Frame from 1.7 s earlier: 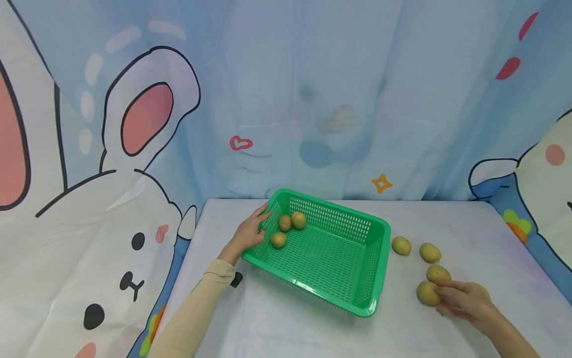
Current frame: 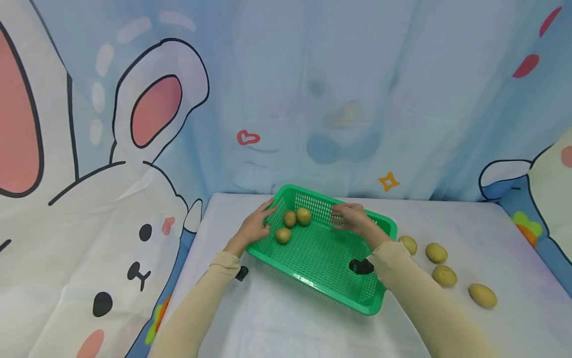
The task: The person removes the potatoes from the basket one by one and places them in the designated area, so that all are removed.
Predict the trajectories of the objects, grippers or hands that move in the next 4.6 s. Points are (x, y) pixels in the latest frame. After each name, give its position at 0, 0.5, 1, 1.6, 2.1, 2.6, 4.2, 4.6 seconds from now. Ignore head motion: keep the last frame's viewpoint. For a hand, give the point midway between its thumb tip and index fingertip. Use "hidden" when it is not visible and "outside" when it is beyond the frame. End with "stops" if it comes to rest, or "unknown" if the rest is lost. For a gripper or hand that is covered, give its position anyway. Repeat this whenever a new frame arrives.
large yellow potato: (304, 216) (304, 216) (303, 216) (308, 221) (329, 215) (386, 229) hidden (459, 305)
right hand: (347, 207) (326, 211) (323, 211) (328, 213) (350, 209) (403, 220) unknown

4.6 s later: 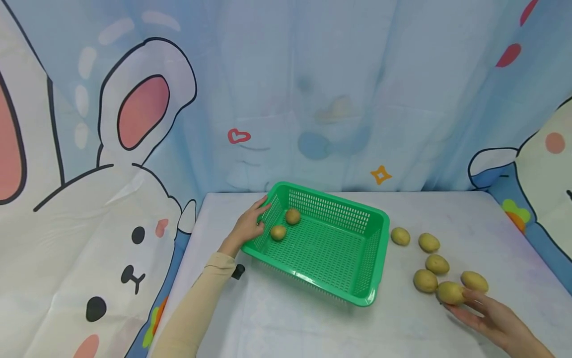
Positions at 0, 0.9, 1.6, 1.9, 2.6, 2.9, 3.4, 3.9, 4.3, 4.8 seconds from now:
right hand: (470, 282) (483, 272) (457, 250) (439, 237) (393, 218) (372, 215) (353, 214) (332, 210) (314, 207) (308, 207)

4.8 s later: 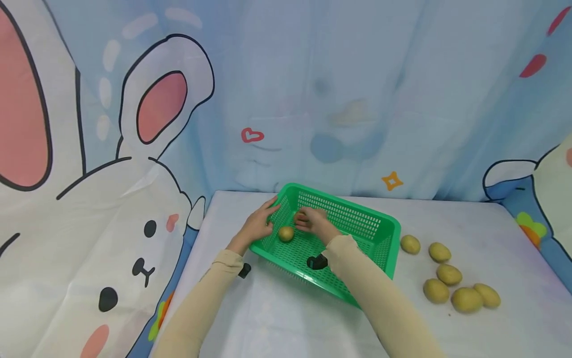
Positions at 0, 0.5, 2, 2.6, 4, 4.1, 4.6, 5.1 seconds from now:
brownish potato: (299, 218) (302, 219) (305, 216) (320, 205) (431, 261) (435, 267) (435, 301) (435, 306)
right hand: (317, 210) (327, 212) (325, 213) (342, 203) (455, 261) (459, 268) (460, 297) (455, 298)

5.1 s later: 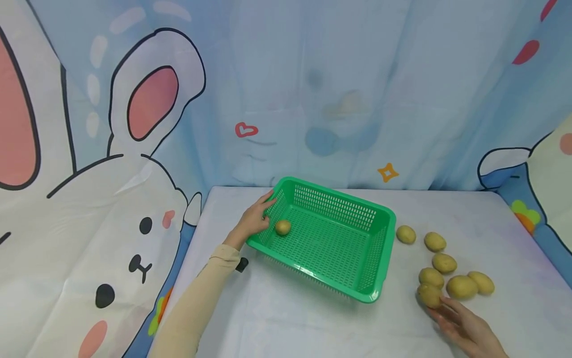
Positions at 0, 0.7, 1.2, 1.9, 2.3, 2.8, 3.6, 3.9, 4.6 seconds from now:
right hand: (450, 287) (449, 295) (457, 303) (453, 283) (423, 257) (403, 236) (403, 217) (377, 212) (330, 208)

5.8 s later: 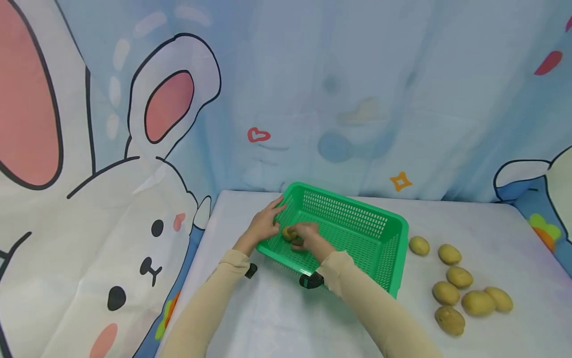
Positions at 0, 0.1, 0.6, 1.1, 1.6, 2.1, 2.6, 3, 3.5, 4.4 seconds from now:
oval yellow potato: (290, 234) (289, 234) (288, 234) (288, 235) (290, 235) (313, 233) (356, 241) (403, 264) (453, 296) (486, 323)
right hand: (309, 226) (309, 227) (309, 229) (309, 228) (309, 228) (332, 227) (374, 235) (418, 256) (477, 294) (513, 323)

